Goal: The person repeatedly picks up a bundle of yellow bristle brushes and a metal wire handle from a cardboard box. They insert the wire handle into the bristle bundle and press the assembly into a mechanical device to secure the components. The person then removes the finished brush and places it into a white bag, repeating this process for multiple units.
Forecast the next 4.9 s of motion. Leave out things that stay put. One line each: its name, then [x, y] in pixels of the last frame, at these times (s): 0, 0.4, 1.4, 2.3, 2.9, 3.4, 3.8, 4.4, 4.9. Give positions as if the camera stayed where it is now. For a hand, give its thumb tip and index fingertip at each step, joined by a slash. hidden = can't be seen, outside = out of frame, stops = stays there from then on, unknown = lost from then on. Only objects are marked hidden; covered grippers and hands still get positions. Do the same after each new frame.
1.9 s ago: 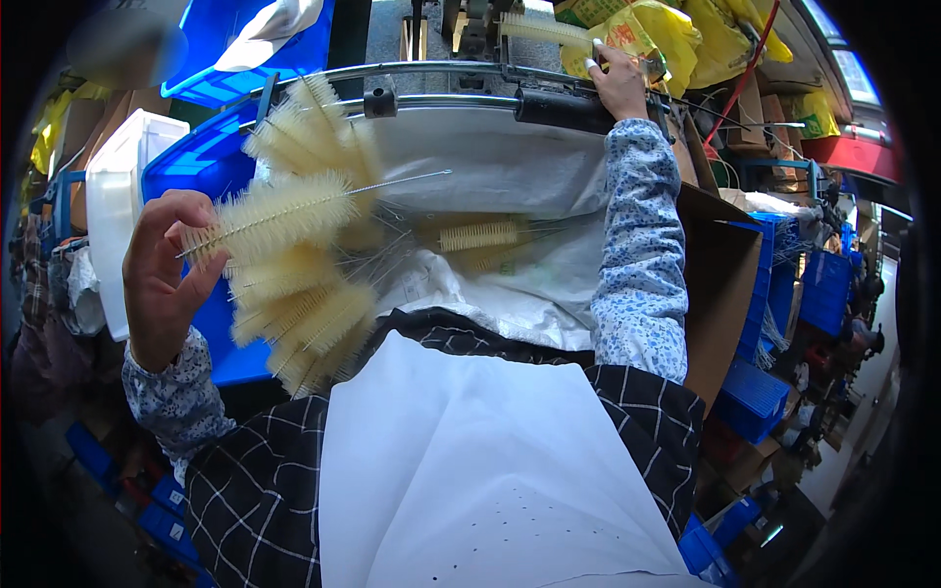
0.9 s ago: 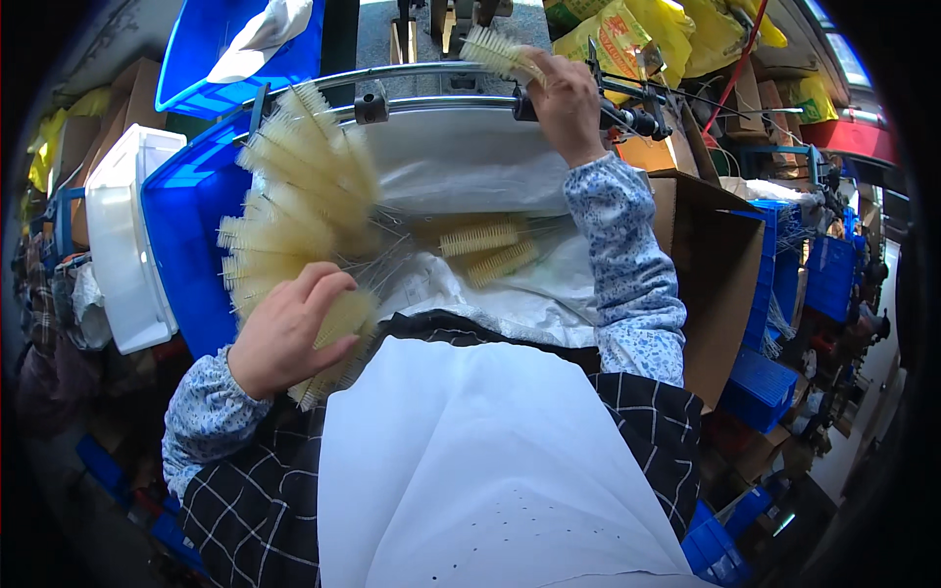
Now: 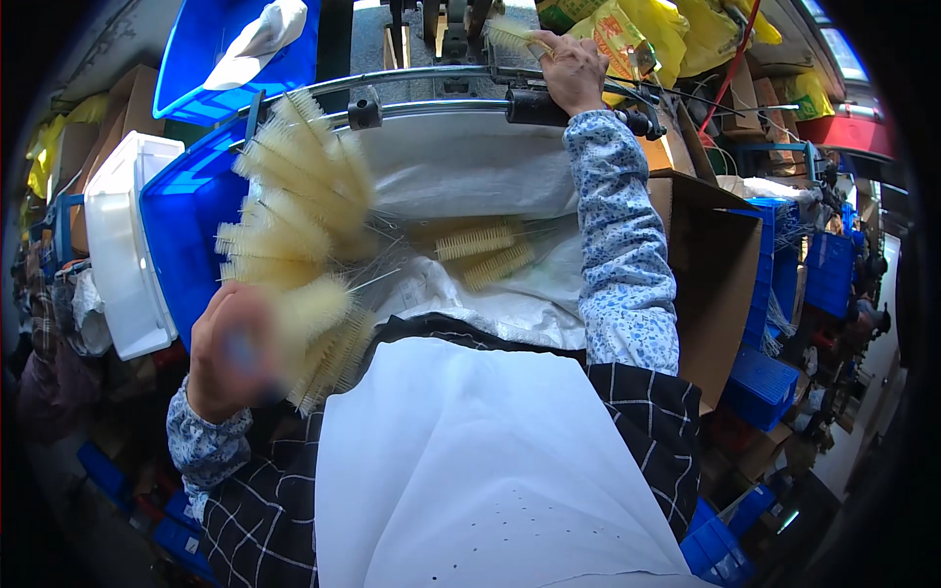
yellow bristle brush with wire handle: [523, 40] [515, 28] [454, 22] [532, 25] [472, 246] stops
yellow bristle brush with wire handle: [306, 312] [294, 293] [266, 282] [254, 222] [412, 206] [518, 41] [511, 37] [518, 27] [470, 22]
yellow bristle brush with wire handle: hidden hidden hidden hidden hidden [290, 307] [289, 310] [256, 281] [233, 293]
sliding metal carriage with black grip: [544, 107] [544, 107] [470, 103] [553, 107] [540, 106] [540, 106] [540, 106] [541, 107] [491, 103]
left hand: [263, 346]/[262, 319] [254, 332]/[241, 302] [226, 320]/[203, 288] [184, 256]/[171, 208] [380, 227]/[376, 184] [315, 360]/[308, 316] [312, 368]/[314, 320] [215, 334]/[190, 301] [194, 331]/[167, 293]
right hand: [544, 53]/[534, 36] [534, 40]/[521, 20] [502, 46]/[511, 27] [590, 41]/[593, 29] [468, 221]/[445, 167] [540, 52]/[535, 34] [531, 49]/[519, 30] [564, 55]/[580, 31] [523, 46]/[532, 27]

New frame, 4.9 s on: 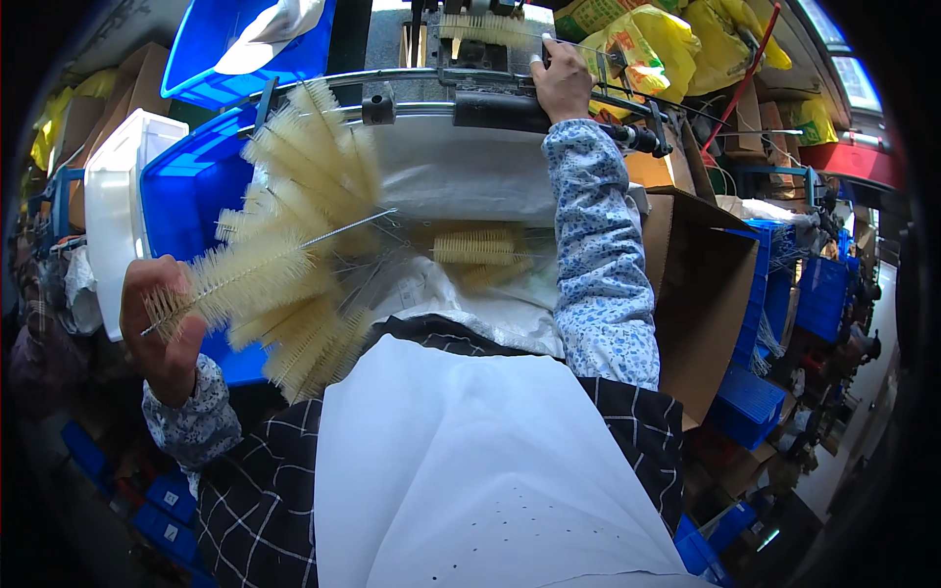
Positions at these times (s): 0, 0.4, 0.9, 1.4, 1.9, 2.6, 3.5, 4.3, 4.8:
yellow bristle brush with wire handle: [487, 29] [434, 28] [544, 39] [627, 45] [618, 140] [598, 137] [611, 162] [515, 208] [465, 234]
yellow bristle brush with wire handle: [235, 282] [271, 279] [267, 276] [292, 263] [300, 285] [299, 295] [298, 288] [401, 262] [529, 46]
sliding metal carriage with black grip: [501, 112] [441, 110] [562, 121] stops
left hand: [194, 317]/[169, 278] [229, 314]/[206, 269] [215, 310]/[201, 267] [226, 289]/[220, 244] [227, 306]/[221, 258] [224, 317]/[219, 273] [224, 305]/[218, 258] [344, 284]/[350, 246] [277, 238]/[287, 203]
right hand: [537, 57]/[548, 38] [485, 53]/[497, 34] [590, 64]/[595, 53] [663, 110]/[653, 106] [620, 201]/[598, 195] [594, 208]/[575, 211] [624, 227]/[603, 232] [437, 255]/[424, 234] [553, 64]/[543, 44]

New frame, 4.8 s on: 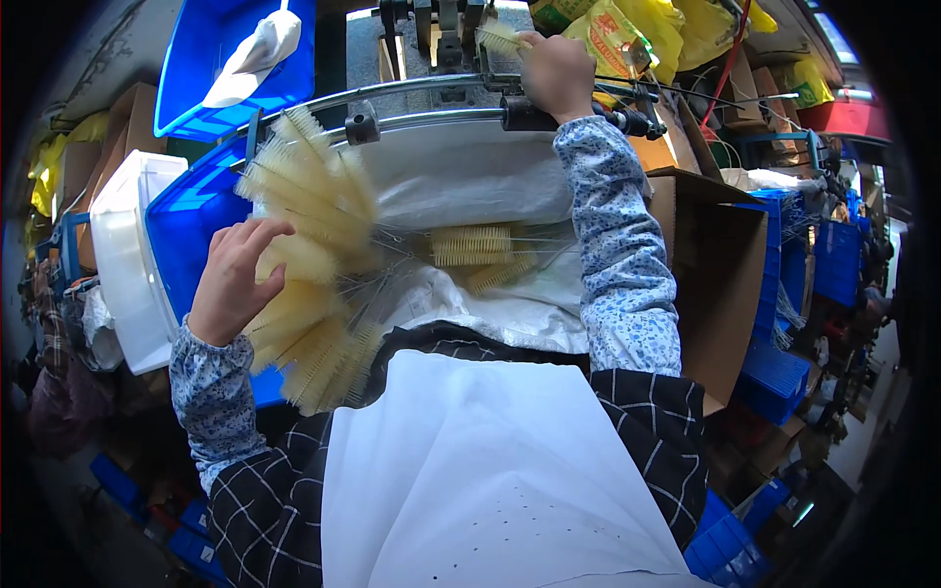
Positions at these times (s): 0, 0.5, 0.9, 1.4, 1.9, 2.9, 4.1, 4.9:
yellow bristle brush with wire handle: [507, 41] [507, 45] [510, 33] [504, 31] [444, 34] [526, 31] [513, 285] [513, 285]
yellow bristle brush with wire handle: [298, 262] [252, 281] [286, 291] [282, 286] [265, 293] [297, 227] [512, 44] [520, 35]
yellow bristle brush with wire handle: hidden hidden hidden hidden hidden hidden [323, 232] [296, 239]
sliding metal carriage with black grip: [540, 113] [540, 113] [540, 113] [532, 113] [470, 114] [558, 111] [543, 112] [547, 114]
left hand: [280, 267]/[285, 232] [224, 303]/[218, 262] [247, 317]/[248, 270] [247, 311]/[250, 265] [230, 318]/[226, 272] [235, 239]/[229, 195] [301, 246]/[301, 221] [248, 256]/[249, 223]
right hand: [534, 56]/[521, 37] [535, 60]/[520, 41] [525, 41]/[513, 20] [554, 56]/[562, 36] [498, 53]/[506, 34] [596, 41]/[595, 30] [537, 57]/[533, 42] [556, 51]/[565, 23]

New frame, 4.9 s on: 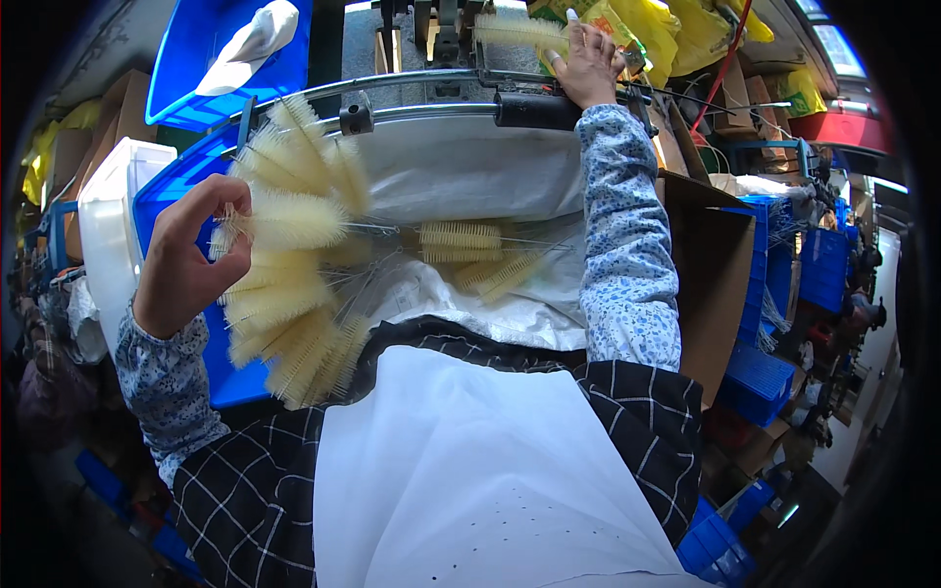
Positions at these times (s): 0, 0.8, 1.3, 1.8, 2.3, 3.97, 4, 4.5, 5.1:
yellow bristle brush with wire handle: [519, 32] [435, 27] [449, 26] [525, 30] [487, 243] stops
yellow bristle brush with wire handle: [287, 222] [264, 231] [273, 221] [292, 189] [459, 145] [514, 29] [514, 29] [460, 26] [473, 27]
yellow bristle brush with wire handle: hidden hidden hidden hidden hidden [296, 203] [299, 202] [272, 186] [264, 193]
sliding metal carriage with black grip: [541, 112] [458, 107] [472, 107] [551, 109] [548, 110] [537, 111] [536, 110] [481, 104] [494, 105]
left hand: [237, 239]/[240, 203] [210, 258]/[206, 223] [219, 246]/[216, 208] [234, 199]/[234, 158] [406, 154]/[402, 124] [262, 211]/[265, 179] [261, 210]/[265, 177] [229, 197]/[227, 163] [218, 202]/[215, 174]
right hand: [553, 50]/[564, 23] [487, 49]/[495, 29] [503, 52]/[512, 31] [595, 48]/[592, 32] [503, 164]/[477, 130] [556, 60]/[573, 35] [555, 59]/[571, 35] [509, 51]/[518, 33] [522, 54]/[528, 35]

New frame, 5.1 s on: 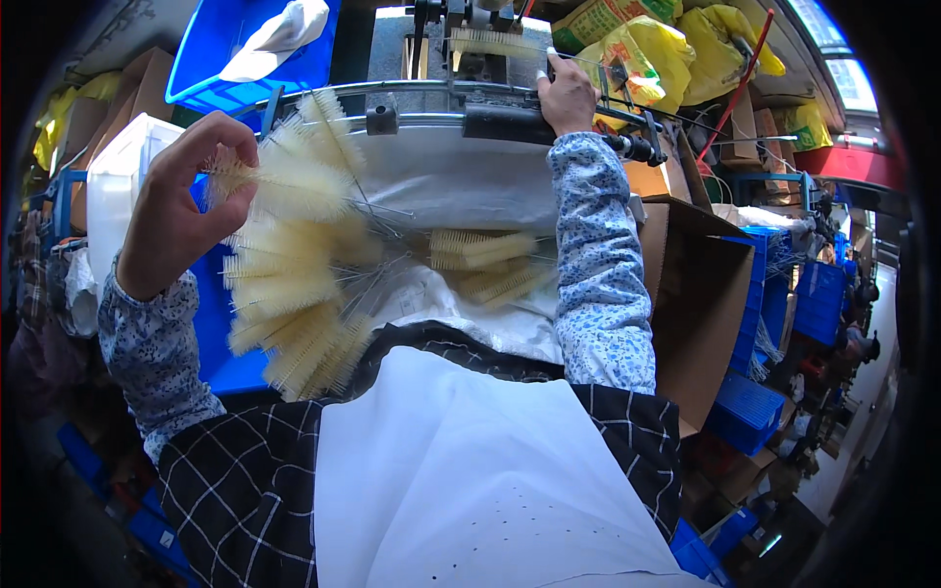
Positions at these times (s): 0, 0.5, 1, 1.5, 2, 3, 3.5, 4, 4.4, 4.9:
yellow bristle brush with wire handle: [496, 44] [537, 54] [518, 118] [482, 234] [482, 234] [482, 234] [482, 234] [482, 234] hidden hidden
yellow bristle brush with wire handle: [288, 185] [328, 175] [446, 181] [524, 58] [519, 50] [447, 39] [500, 45] [554, 52] [484, 237] [484, 237]
yellow bristle brush with wire handle: hidden hidden hidden [299, 235] [301, 227] [251, 195] [269, 192] [335, 175] [449, 159] [527, 61]
sliding metal carriage with black grip: [509, 122] [554, 130] [546, 128] [546, 128] [546, 128] [460, 122] [516, 124] [562, 131] [554, 131] [554, 131]
left hand: [241, 189]/[243, 160] [284, 171]/[289, 144] [411, 183]/[417, 149] [282, 249]/[288, 220] [274, 222]/[277, 201] [196, 201]/[191, 165] [202, 196]/[202, 155] [273, 156]/[288, 121] [413, 162]/[402, 146] [280, 233]/[277, 202]
right hand: [540, 74]/[548, 56] [608, 74]/[606, 66] [469, 196]/[446, 172] [545, 77]/[534, 59] [537, 61]/[525, 42] [498, 68]/[508, 52] [546, 74]/[553, 57] [623, 83]/[621, 72] [490, 172]/[464, 153] [551, 77]/[545, 59]

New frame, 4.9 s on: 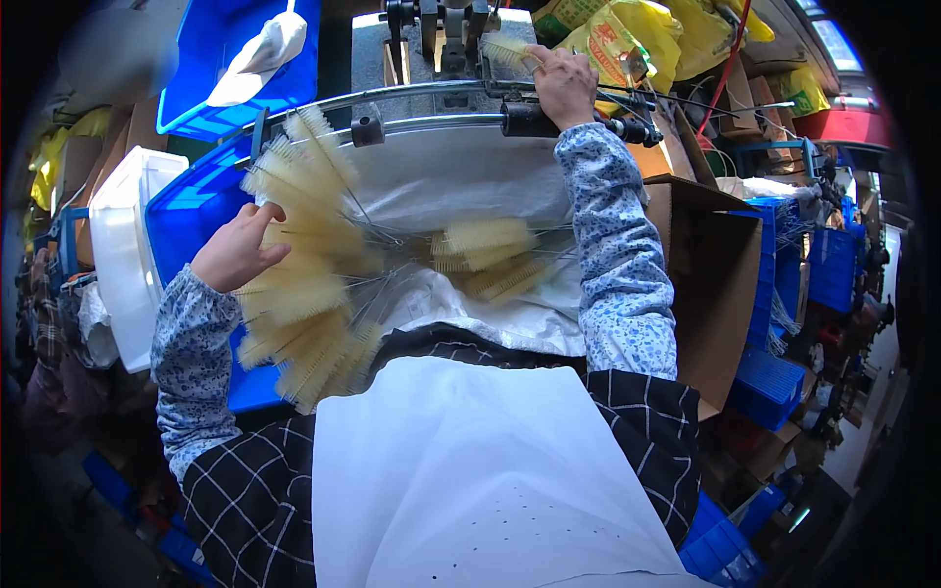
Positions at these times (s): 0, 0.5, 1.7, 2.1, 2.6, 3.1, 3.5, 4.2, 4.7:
yellow bristle brush with wire handle: [512, 53] [508, 50] [471, 41] [415, 41] [517, 42] [553, 118] [487, 230] stops
yellow bristle brush with wire handle: hidden [300, 250] [249, 237] [299, 222] [273, 206] [372, 185] [484, 98] [509, 53] [504, 56]
yellow bristle brush with wire handle: hidden hidden hidden hidden hidden hidden hidden [327, 243] [272, 236]
sliding metal carriage with black grip: [540, 119] [540, 119] [492, 120] [429, 121] [543, 120] stops
left hand: [283, 250]/[276, 220] [269, 278]/[261, 246] [209, 237]/[199, 205] [262, 224]/[252, 184] [219, 224]/[211, 182] [326, 183]/[328, 151] [325, 229]/[317, 195] [299, 259]/[305, 236] [239, 255]/[228, 236]
right hand: [537, 66]/[530, 49] [533, 60]/[520, 43] [519, 64]/[525, 47] [470, 62]/[477, 45] [569, 59]/[573, 46] [614, 127]/[605, 101] [491, 126]/[483, 101] [530, 69]/[518, 50] [525, 70]/[515, 53]

